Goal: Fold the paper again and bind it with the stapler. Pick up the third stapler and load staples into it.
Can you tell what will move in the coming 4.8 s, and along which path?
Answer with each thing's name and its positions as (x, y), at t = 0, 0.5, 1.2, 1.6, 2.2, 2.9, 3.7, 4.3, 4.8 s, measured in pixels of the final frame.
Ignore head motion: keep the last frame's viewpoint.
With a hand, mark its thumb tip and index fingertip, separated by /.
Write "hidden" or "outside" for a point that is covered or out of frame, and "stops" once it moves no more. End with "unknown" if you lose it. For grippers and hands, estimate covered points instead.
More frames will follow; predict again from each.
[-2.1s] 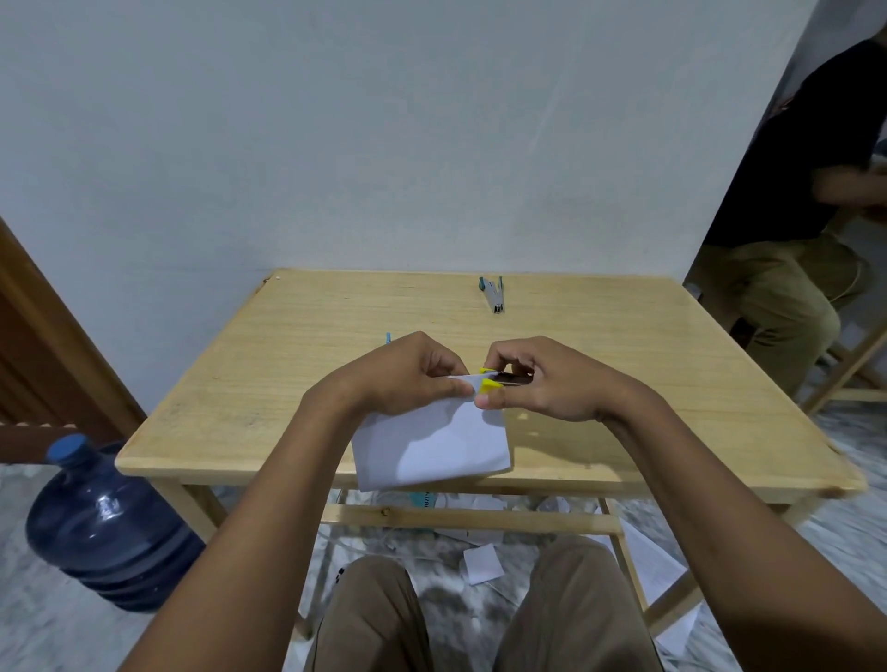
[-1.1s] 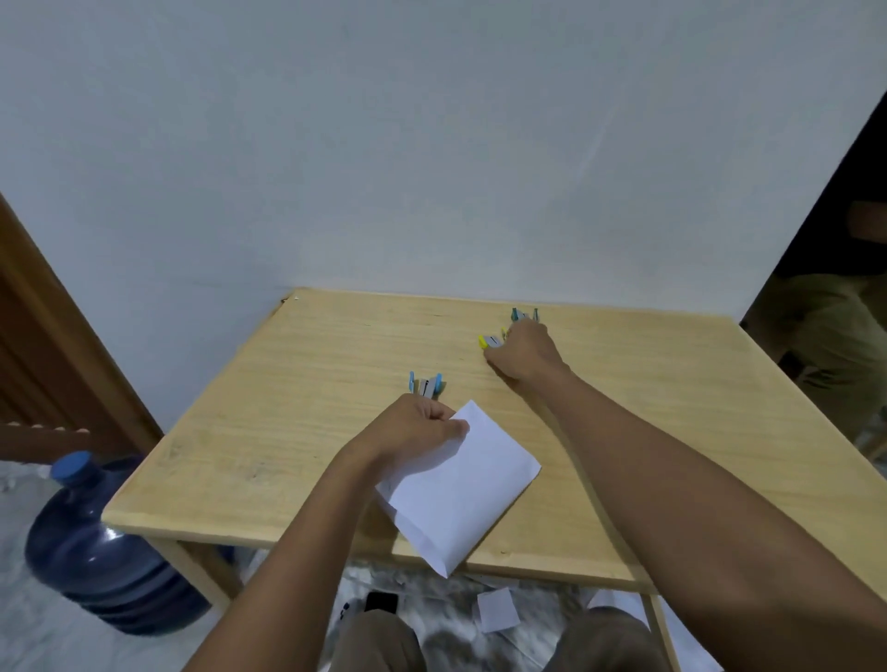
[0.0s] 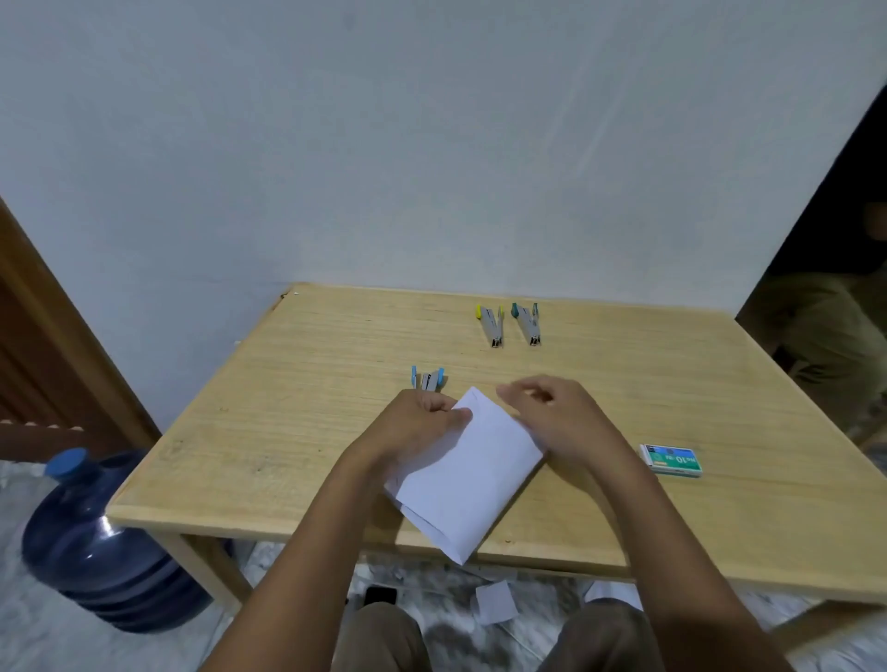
folded white paper: (466, 474) (594, 394) (608, 348) (609, 340) (626, 346) stops
blue-tipped metal stapler: (428, 381) (428, 381) (442, 380) (456, 371) (526, 388) (539, 421) (515, 427) (480, 463) (488, 476)
left hand: (467, 410)/(461, 435) (447, 386)/(398, 362) (433, 390)/(425, 400) (453, 375)/(447, 384) (524, 388)/(510, 375) (515, 405)/(528, 401) (464, 380)/(485, 383) (453, 383)/(458, 380) (480, 383)/(504, 395)
right hand: (500, 382)/(506, 387) (623, 370)/(643, 355) (635, 322)/(650, 324) (592, 362)/(596, 348) (509, 379)/(504, 385) (533, 389)/(519, 403) (553, 382)/(548, 382) (483, 506)/(484, 482) (489, 402)/(476, 380)

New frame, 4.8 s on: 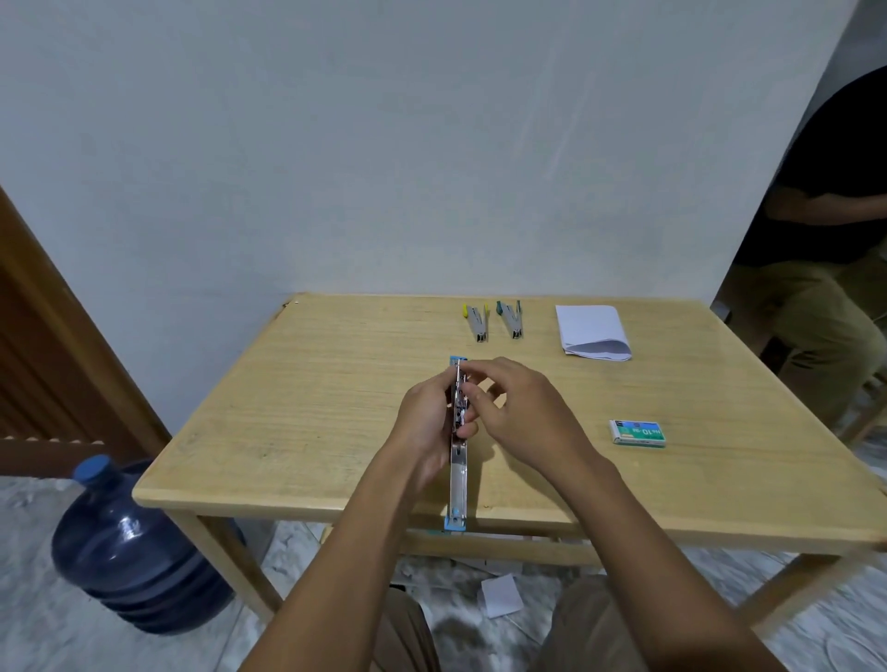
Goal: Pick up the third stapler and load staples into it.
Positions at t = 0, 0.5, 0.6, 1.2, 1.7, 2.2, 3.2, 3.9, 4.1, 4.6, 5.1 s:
blue-tipped metal stapler: (457, 441) (460, 454) (460, 453) (454, 448) (453, 446) (456, 443) (456, 449) (521, 381) (487, 414) (482, 447) (489, 453)
small piece of staples: hidden hidden hidden hidden hidden hidden hidden hidden (526, 416) (550, 419) (572, 423)
left hand: (459, 370)/(483, 381) (459, 381)/(484, 392) (458, 382)/(483, 392) (459, 373)/(483, 391) (464, 372)/(486, 384) (463, 364)/(485, 390) (458, 374)/(483, 391) (521, 371)/(513, 384) (505, 358)/(512, 385) (499, 370)/(516, 379) (506, 382)/(520, 397)
right hand: (464, 384)/(453, 365) (463, 405)/(460, 399) (466, 406)/(464, 404) (474, 388)/(462, 381) (469, 387)/(456, 406) (473, 370)/(462, 405) (477, 383)/(470, 427) (515, 386)/(495, 371) (520, 395)/(506, 372) (563, 399)/(547, 399) (623, 414)/(651, 406)

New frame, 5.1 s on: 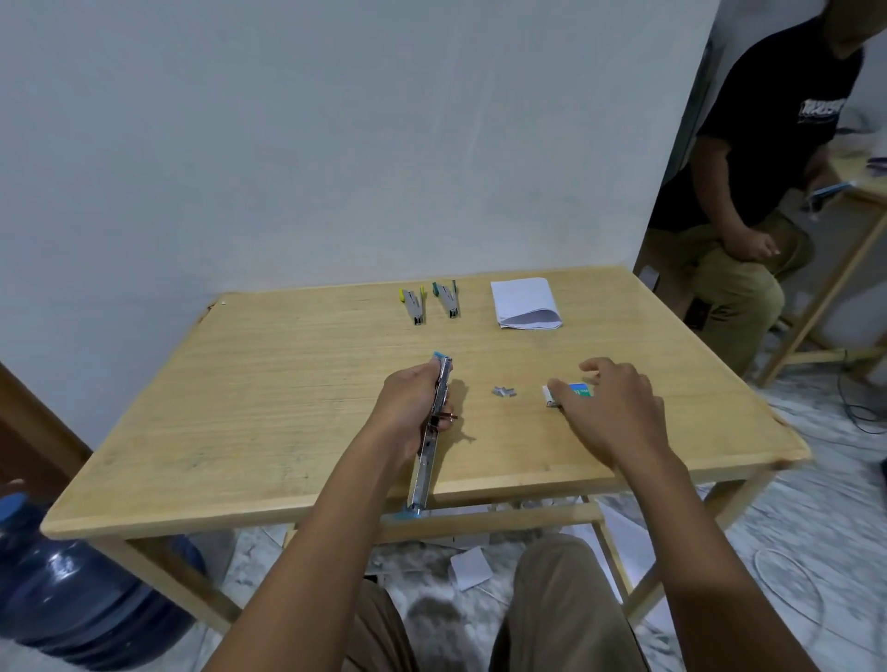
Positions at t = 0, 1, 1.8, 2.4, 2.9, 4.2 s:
blue-tipped metal stapler: (430, 432) (436, 404) stops
green and blue staple box: (570, 394) (568, 393) (564, 395) (561, 390) (558, 388) (590, 396)
left hand: (440, 360)/(456, 373) (500, 364)/(487, 345) (551, 397)/(540, 380) (544, 396)/(533, 382) (544, 395)/(531, 381) (534, 369)/(521, 342)
right hand: (553, 378)/(579, 368) (548, 389)/(585, 391) (580, 382)/(574, 378) (538, 386)/(536, 387) (535, 391)/(539, 394) (591, 369)/(589, 374)

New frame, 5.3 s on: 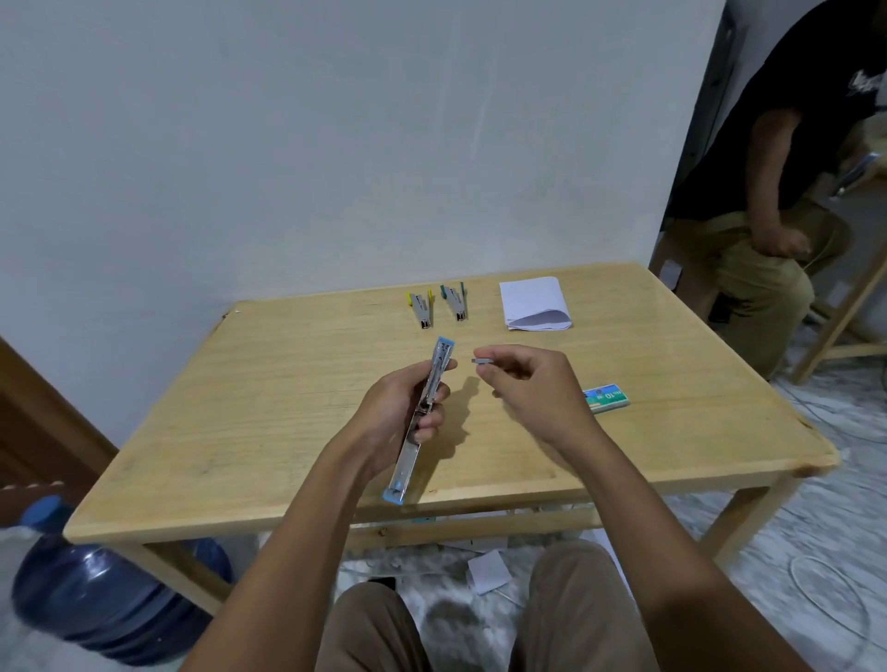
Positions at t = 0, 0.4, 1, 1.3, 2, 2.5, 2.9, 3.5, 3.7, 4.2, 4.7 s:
blue-tipped metal stapler: (419, 420) (420, 425) (414, 436) (415, 439) (412, 442) (416, 445) (419, 448) (421, 444) (424, 442) (414, 415) (428, 384)
silver strip of staples: (482, 362) (446, 371) (435, 388) (430, 393) hidden hidden hidden hidden hidden hidden hidden
left hand: (435, 366)/(459, 368) (438, 375)/(453, 379) (432, 387)/(465, 383) (430, 393)/(450, 393) (419, 395)/(446, 391) (425, 397)/(446, 402) (432, 400)/(456, 401) (433, 395)/(460, 398) (434, 393)/(462, 397) (403, 370)/(422, 364) (416, 372)/(441, 371)
right hand: (477, 364)/(473, 352) (447, 376)/(437, 363) (436, 387)/(419, 382) (432, 396)/(427, 392) (435, 394)/(426, 384) (431, 398)/(425, 390) (430, 402)/(425, 399) (434, 398)/(428, 380) (438, 392)/(433, 374) (404, 469)/(415, 413) (439, 395)/(432, 366)

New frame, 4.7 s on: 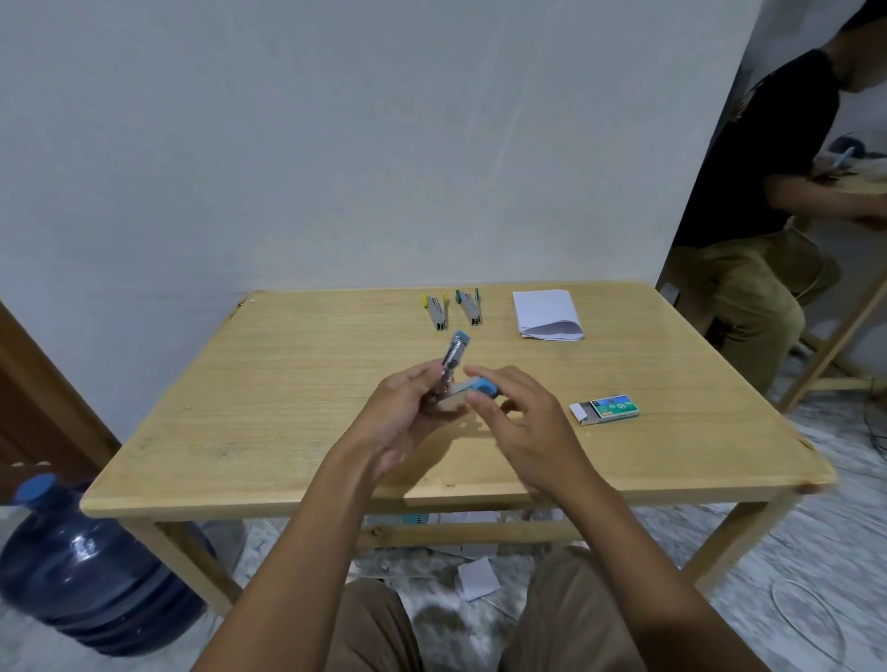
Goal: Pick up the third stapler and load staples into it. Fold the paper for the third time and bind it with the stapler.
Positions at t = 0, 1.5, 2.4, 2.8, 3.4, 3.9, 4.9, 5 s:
folded white paper: (547, 314) (554, 306) (543, 298) (507, 341) (470, 386) (466, 391) (468, 415) (466, 418)
blue-tipped metal stapler: (455, 381) (619, 318) (598, 307) (577, 344) (548, 366) (540, 369) stops
left hand: (440, 370)/(463, 371) (533, 312)/(518, 331) (520, 293)/(525, 307) (487, 328)/(494, 341) (439, 353)/(444, 365) (478, 394)/(478, 336) (461, 394)/(451, 415) (459, 397)/(448, 419)
right hand: (467, 392)/(461, 364) (592, 315)/(608, 332) (565, 308)/(569, 318) (538, 343)/(559, 358) (497, 364)/(508, 358) (493, 369)/(500, 351) (496, 365)/(506, 382) (492, 372)/(496, 378)

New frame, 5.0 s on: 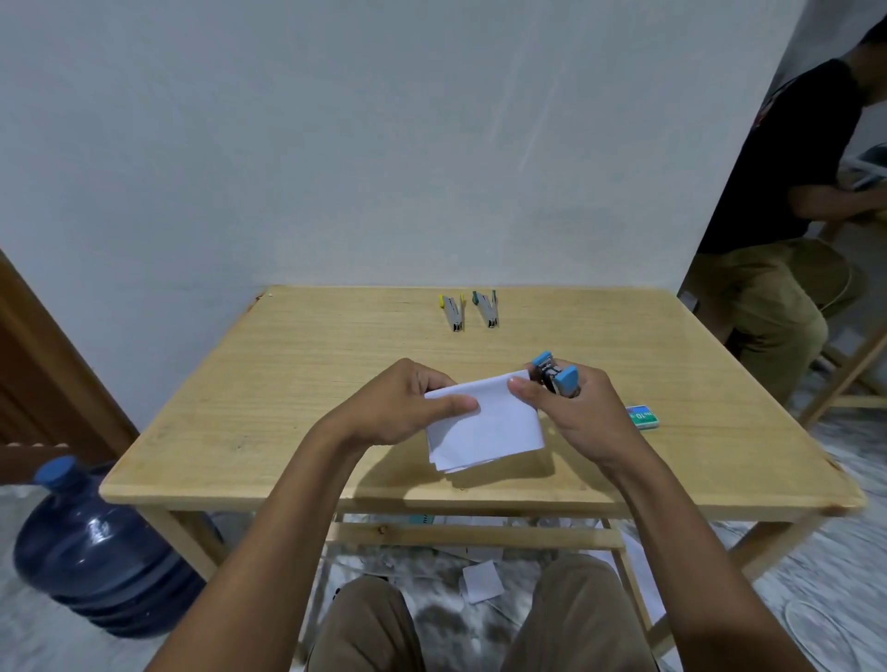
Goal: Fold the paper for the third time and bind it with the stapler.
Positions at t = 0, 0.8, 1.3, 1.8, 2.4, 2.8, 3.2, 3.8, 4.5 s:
folded white paper: (485, 423) (462, 363) (469, 339) (465, 345) (469, 350) (471, 348) (472, 348) (516, 334) (571, 322)
blue-tipped metal stapler: (554, 377) (531, 384) (558, 376) (521, 416) (525, 414) (525, 413) (525, 412) (615, 391) (644, 344)
left hand: (477, 400)/(465, 422) (480, 354)/(489, 380) (478, 365)/(483, 366) (474, 359)/(469, 365) (479, 367)/(478, 370) (479, 366)/(479, 367) (481, 366)/(480, 366) (514, 352)/(504, 355) (566, 330)/(555, 337)
right hand: (511, 376)/(515, 382) (500, 380)/(505, 368) (512, 366)/(517, 384) (516, 394)/(509, 407) (514, 372)/(499, 397) (515, 369)/(502, 395) (512, 372)/(500, 392) (611, 358)/(603, 391) (635, 323)/(636, 358)

